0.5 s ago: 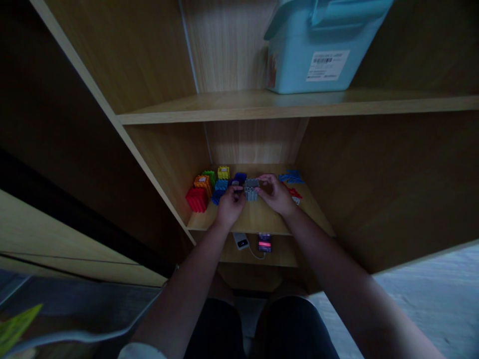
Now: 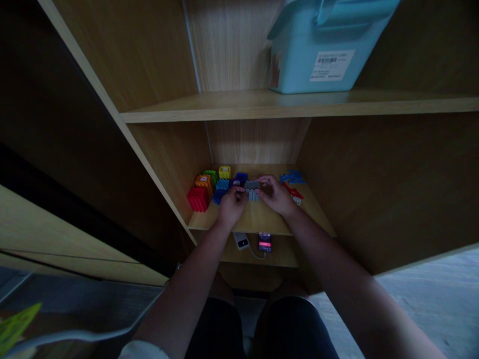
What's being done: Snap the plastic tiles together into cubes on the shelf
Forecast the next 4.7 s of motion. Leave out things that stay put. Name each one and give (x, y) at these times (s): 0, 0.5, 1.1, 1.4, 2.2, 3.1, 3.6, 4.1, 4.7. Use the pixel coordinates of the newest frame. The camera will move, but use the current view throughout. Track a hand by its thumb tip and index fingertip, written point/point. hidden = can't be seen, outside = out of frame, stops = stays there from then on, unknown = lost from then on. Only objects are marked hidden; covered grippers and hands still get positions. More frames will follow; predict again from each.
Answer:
gray tile cube: (253, 194) (253, 194) (253, 194) (253, 194) (252, 190) (254, 182) (254, 177) stops
left hand: (247, 194)/(245, 192) (246, 193)/(245, 193) (247, 194)/(245, 193) (246, 194)/(244, 191) (254, 201)/(243, 213) stops
right hand: (256, 191)/(259, 181) (256, 191)/(259, 182) (257, 191)/(258, 182) (261, 186)/(261, 180) (254, 202)/(260, 177) (256, 192)/(263, 171) (255, 186)/(263, 168) (256, 184)/(263, 169) (271, 192)/(275, 187)

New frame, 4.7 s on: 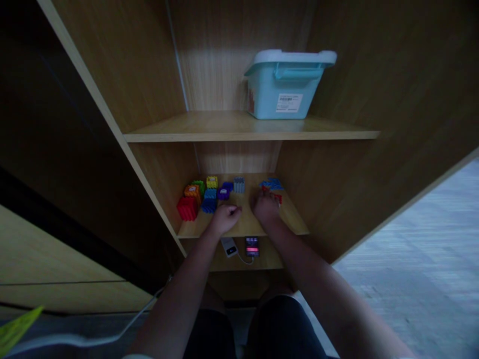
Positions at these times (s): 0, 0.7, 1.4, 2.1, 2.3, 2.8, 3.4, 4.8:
left hand: (242, 209)/(233, 220) (241, 209)/(233, 219) (241, 209)/(234, 219) (248, 215)/(247, 214) (252, 218)/(250, 203) (249, 210)/(248, 198) (241, 203)/(242, 207) (239, 206)/(241, 205)
right hand: (255, 199)/(259, 194) (252, 201)/(252, 201) (264, 197)/(257, 192) (254, 200)/(260, 199) (253, 198)/(255, 199) (252, 199)/(252, 195) (242, 208)/(242, 202) (246, 202)/(247, 199)

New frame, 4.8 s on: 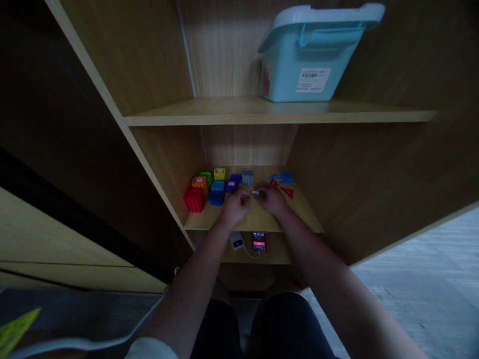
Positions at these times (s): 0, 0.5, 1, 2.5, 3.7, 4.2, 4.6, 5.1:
small white tile: (255, 193) (253, 194) (254, 192) (258, 182) stops
red triangle tile: (274, 183) (274, 183) (274, 183) (274, 183) (274, 183) (252, 200) (253, 197) (251, 201)
right hand: (255, 195)/(255, 193) (259, 196)/(255, 197) (257, 197)/(253, 198) (259, 192)/(260, 184) (273, 193)/(273, 190) (264, 193)/(263, 192) (265, 193)/(266, 193) (259, 197)/(254, 195)

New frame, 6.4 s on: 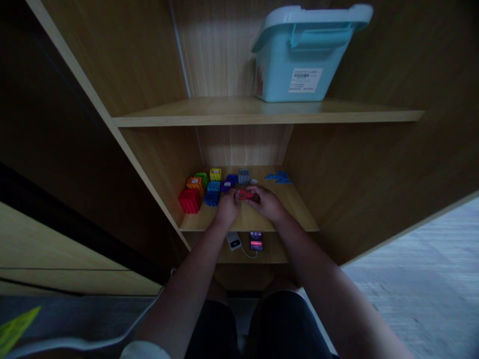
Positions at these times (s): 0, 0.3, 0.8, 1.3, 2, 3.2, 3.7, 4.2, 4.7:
red triangle tile: hidden hidden hidden hidden (258, 203) (249, 195) (248, 193) (249, 193) hidden
right hand: (247, 201)/(246, 190) (248, 197)/(246, 193) (250, 195)/(248, 193) (262, 190)/(269, 191) (254, 192)/(255, 192) (253, 191)/(251, 190) (253, 193)/(251, 189) (256, 192)/(250, 190) (254, 194)/(248, 193)

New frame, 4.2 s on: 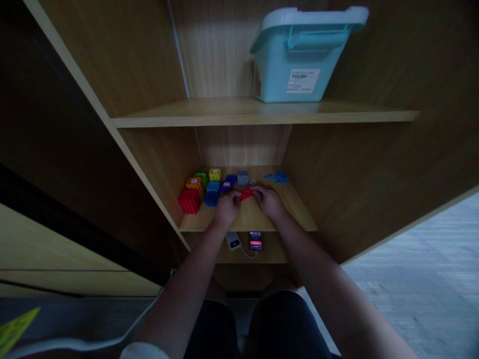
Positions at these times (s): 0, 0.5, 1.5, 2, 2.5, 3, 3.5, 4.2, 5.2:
right hand: (255, 192)/(249, 190) (253, 194)/(247, 194) (255, 199)/(251, 197) (255, 198)/(253, 197) (254, 198)/(250, 198) (254, 198)/(250, 198) (249, 200)/(245, 200) (249, 200)/(244, 199) (253, 196)/(250, 193)

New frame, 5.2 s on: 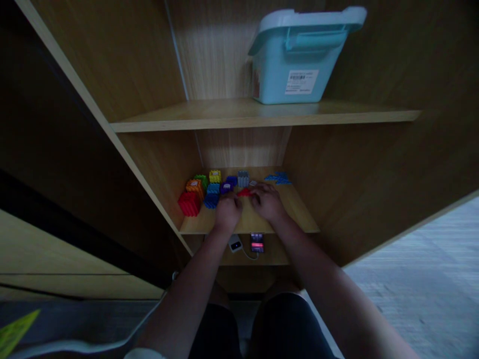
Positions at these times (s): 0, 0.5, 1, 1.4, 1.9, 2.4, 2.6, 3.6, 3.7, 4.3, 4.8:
right hand: (254, 197)/(251, 194) (268, 187)/(275, 180) (258, 191)/(257, 185) (252, 197)/(251, 192) (253, 196)/(253, 195) (254, 196)/(253, 196) (254, 197)/(253, 196) (253, 197)/(253, 198) (253, 197)/(252, 196) (246, 199)/(243, 198) (245, 198)/(242, 199)

